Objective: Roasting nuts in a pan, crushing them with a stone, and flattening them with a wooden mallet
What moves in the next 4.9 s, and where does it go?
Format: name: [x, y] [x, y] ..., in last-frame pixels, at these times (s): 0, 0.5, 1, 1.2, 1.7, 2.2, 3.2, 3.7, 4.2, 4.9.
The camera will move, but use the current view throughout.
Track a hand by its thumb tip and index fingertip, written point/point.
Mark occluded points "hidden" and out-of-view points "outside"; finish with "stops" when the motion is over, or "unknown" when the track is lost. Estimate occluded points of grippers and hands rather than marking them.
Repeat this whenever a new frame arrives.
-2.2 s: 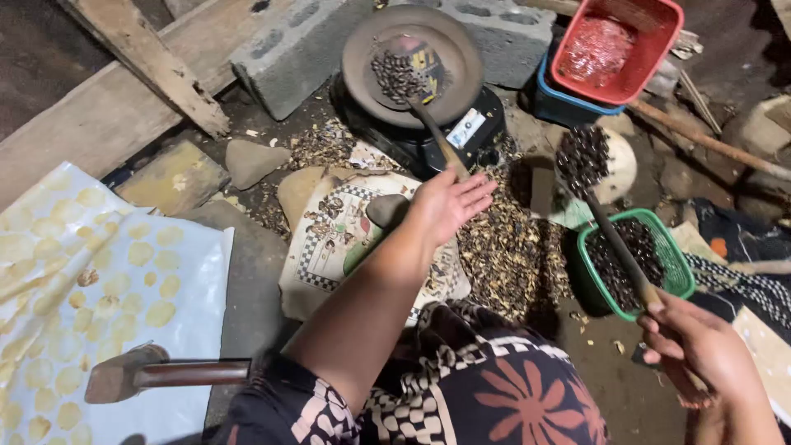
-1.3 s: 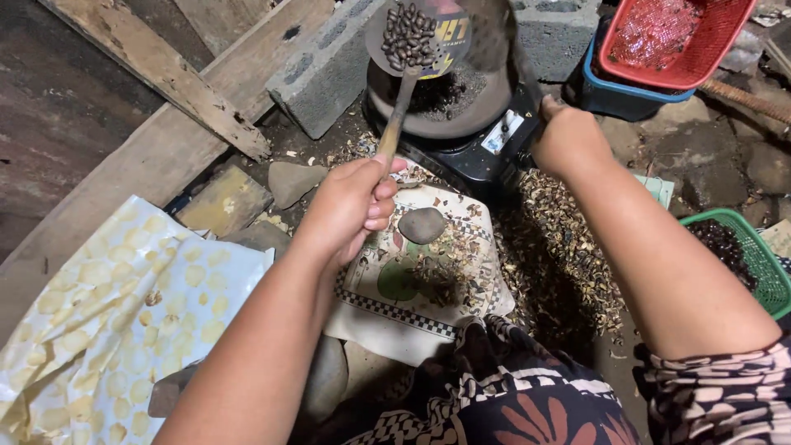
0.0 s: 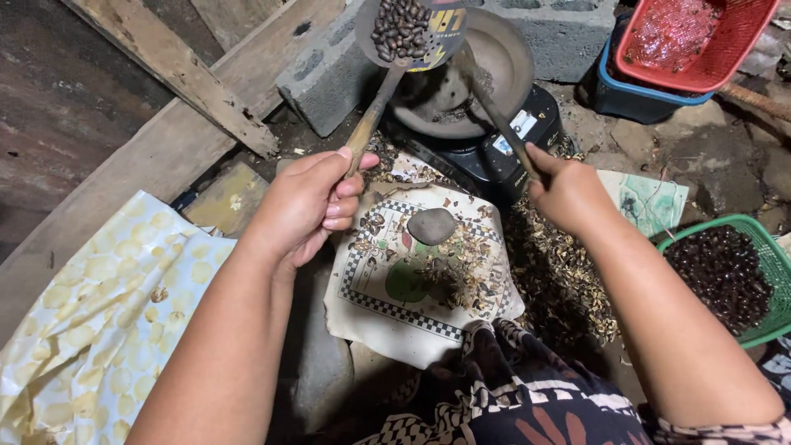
printed flat scoop with wooden handle: [400, 62] [415, 77] [429, 118] [427, 112] [430, 105] [420, 186] stops
perforated metal skimmer: [470, 77] [604, 58] [610, 192] stops
round grey stone: [431, 226] [431, 226] [431, 226] [431, 226] [431, 226] [431, 226] [431, 226] [431, 226] [458, 253] [437, 260]
handful of dark roasted nuts: [400, 27] [413, 46] [433, 86] [434, 83] [448, 80] [445, 82] hidden hidden hidden hidden
left hand: [349, 150]/[374, 163] [376, 173]/[398, 181] [451, 193]/[465, 209] [475, 192]/[488, 216] [446, 294]/[445, 324] [372, 223]/[388, 227] [355, 215]/[387, 211] [417, 273]/[420, 264] [427, 272]/[422, 262] [409, 269]/[404, 263]
right hand: [531, 192]/[523, 155] [577, 213]/[598, 172] [538, 211]/[542, 207] [452, 166]/[455, 174] [520, 154]/[515, 139] [430, 85]/[463, 66] [388, 189]/[390, 187] [454, 242]/[447, 218] [455, 273]/[452, 242] [435, 283]/[429, 254]

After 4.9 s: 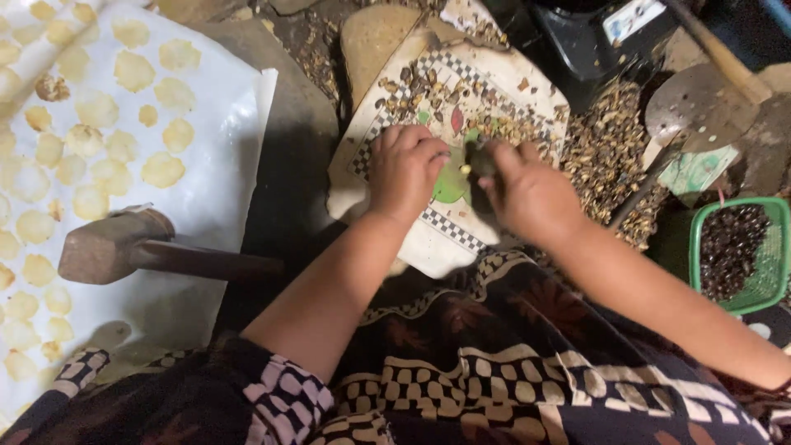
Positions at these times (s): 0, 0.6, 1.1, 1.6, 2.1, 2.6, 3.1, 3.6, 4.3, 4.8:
round grey stone: [487, 161] [461, 146] [486, 152] [495, 129] [483, 138] [473, 142] [462, 126] [440, 144] [449, 134] [452, 129]
left hand: [445, 163]/[443, 153] [426, 160]/[429, 140] [449, 162]/[446, 151] [419, 156]/[420, 138] [423, 157]/[422, 140] [438, 162]/[436, 145] [417, 153]/[418, 139] [417, 161]/[419, 131] [424, 162]/[415, 129] [406, 146]/[406, 133]
right hand: [483, 189]/[486, 152] [463, 172]/[462, 132] [486, 183]/[489, 144] [482, 148]/[497, 100] [470, 169]/[482, 135] [471, 164]/[475, 125] [462, 152]/[470, 116] [444, 172]/[438, 130] [447, 157]/[451, 110] [445, 158]/[456, 120]

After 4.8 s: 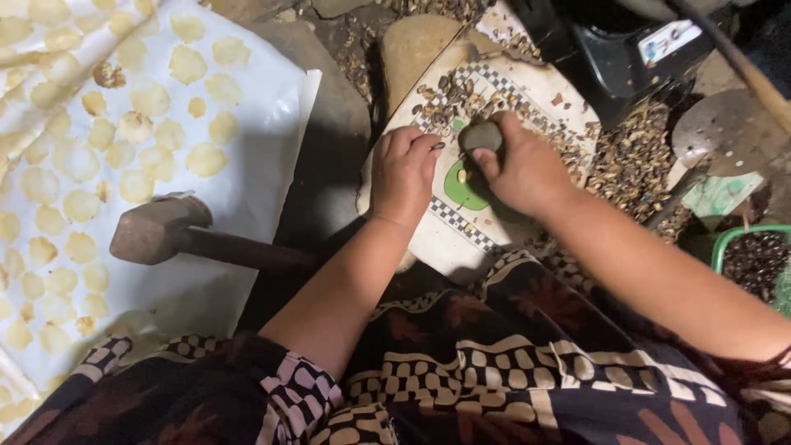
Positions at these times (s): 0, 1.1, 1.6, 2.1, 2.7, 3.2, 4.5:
round grey stone: [482, 138] [460, 144] [441, 128] [440, 132] [508, 99] stops
left hand: [436, 152]/[438, 139] [436, 157]/[435, 122] [419, 166]/[410, 124] [421, 166]/[416, 127] [449, 169]/[456, 158] [454, 156]/[467, 149] [450, 181]/[433, 177]
right hand: [475, 166]/[488, 130] [462, 175]/[470, 140] [438, 155]/[449, 109] [457, 168]/[444, 128] [514, 180]/[524, 167] [510, 203]/[506, 184] [435, 189]/[433, 182]

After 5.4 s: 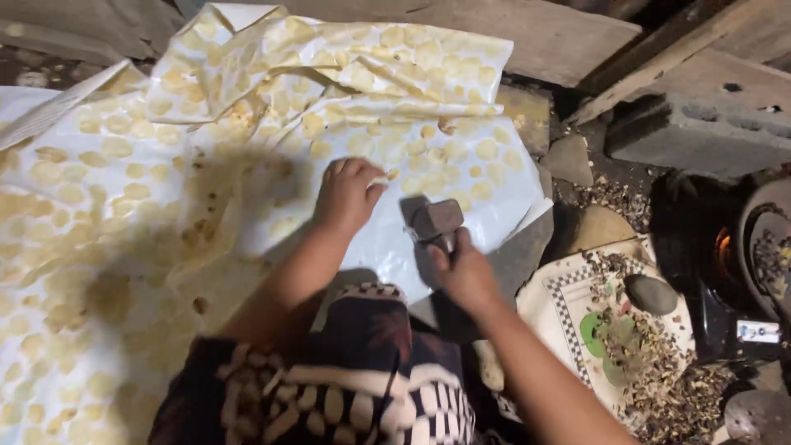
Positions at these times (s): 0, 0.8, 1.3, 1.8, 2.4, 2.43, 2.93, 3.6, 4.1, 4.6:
square-headed mallet with brown handle: [439, 224] [484, 201] [452, 208] [473, 197] [438, 221] [436, 215] [410, 221] [413, 215] [417, 211] [392, 193]
left hand: [380, 180]/[383, 173] [425, 198]/[421, 182] [368, 181]/[372, 173] [399, 205]/[404, 178] [368, 195]/[368, 190] [375, 202]/[374, 197] [371, 204]/[368, 183] [356, 192]/[354, 179] [357, 195]/[355, 185] [348, 196]/[351, 176]
right hand: [434, 248]/[454, 244] [473, 226]/[494, 225] [449, 227]/[474, 226] [447, 221]/[466, 231] [431, 243]/[455, 241] [431, 241]/[455, 238] [418, 241]/[432, 235] [405, 241]/[432, 228] [412, 232]/[437, 231] [387, 220]/[413, 212]

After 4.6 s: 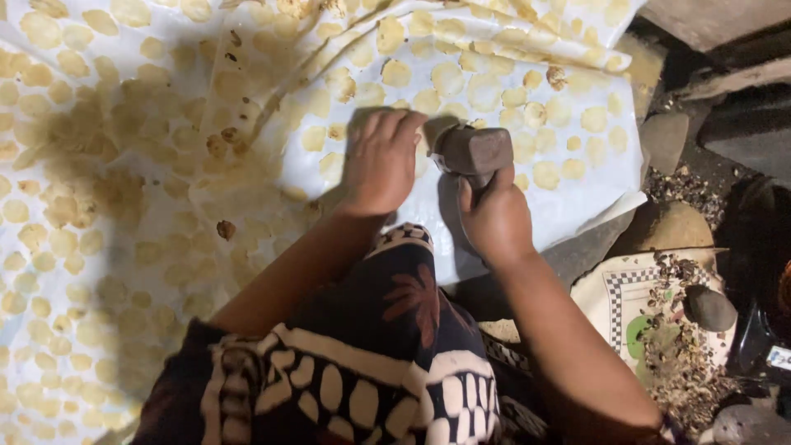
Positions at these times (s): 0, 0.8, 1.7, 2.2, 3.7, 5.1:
square-headed mallet with brown handle: [476, 157] [648, 132] [450, 178] [615, 220] [517, 231] [572, 217]
white plastic sheet with flattened yellow chips: [290, 148] [290, 148] [290, 148] [290, 148] [290, 148] [333, 146]
left hand: [422, 149]/[432, 126] [433, 196]/[433, 171] [396, 156]/[396, 145] [487, 215]/[489, 211] [401, 139]/[418, 132] [456, 151]/[435, 97]
right hand: [462, 188]/[494, 184] [520, 194]/[536, 181] [443, 216]/[471, 204] [572, 247]/[590, 250] [501, 255]/[526, 253] [544, 242]/[566, 248]

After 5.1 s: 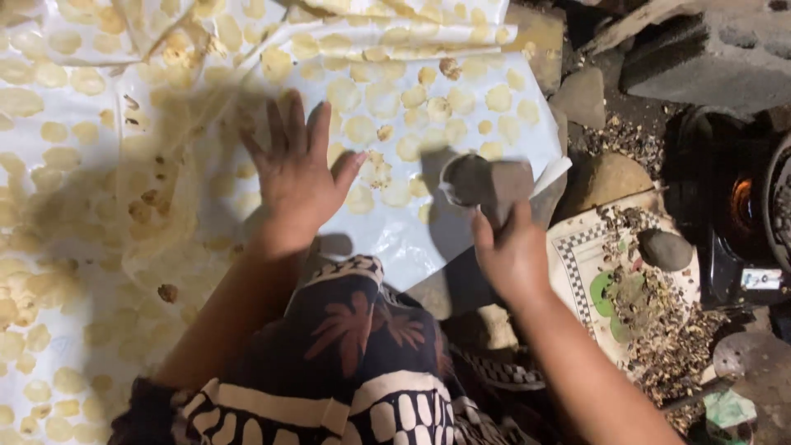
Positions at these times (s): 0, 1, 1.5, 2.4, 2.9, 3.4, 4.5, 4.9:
printed flat scoop with wooden handle: hidden [790, 235] [790, 235] outside [764, 179] stops
round grey stone: [665, 250] [665, 250] [665, 250] [665, 250] [665, 250] [665, 250] [684, 325] [653, 308]
square-headed mallet with brown handle: [492, 189] [480, 203] stops
white plastic sheet with flattened yellow chips: [247, 179] [383, 90] stops
right hand: [477, 220]/[502, 220] [625, 248]/[647, 227] [729, 318]/[738, 321] outside [785, 183]/outside [746, 195]/[752, 198] [675, 336]/[689, 315] [647, 327]/[666, 301]

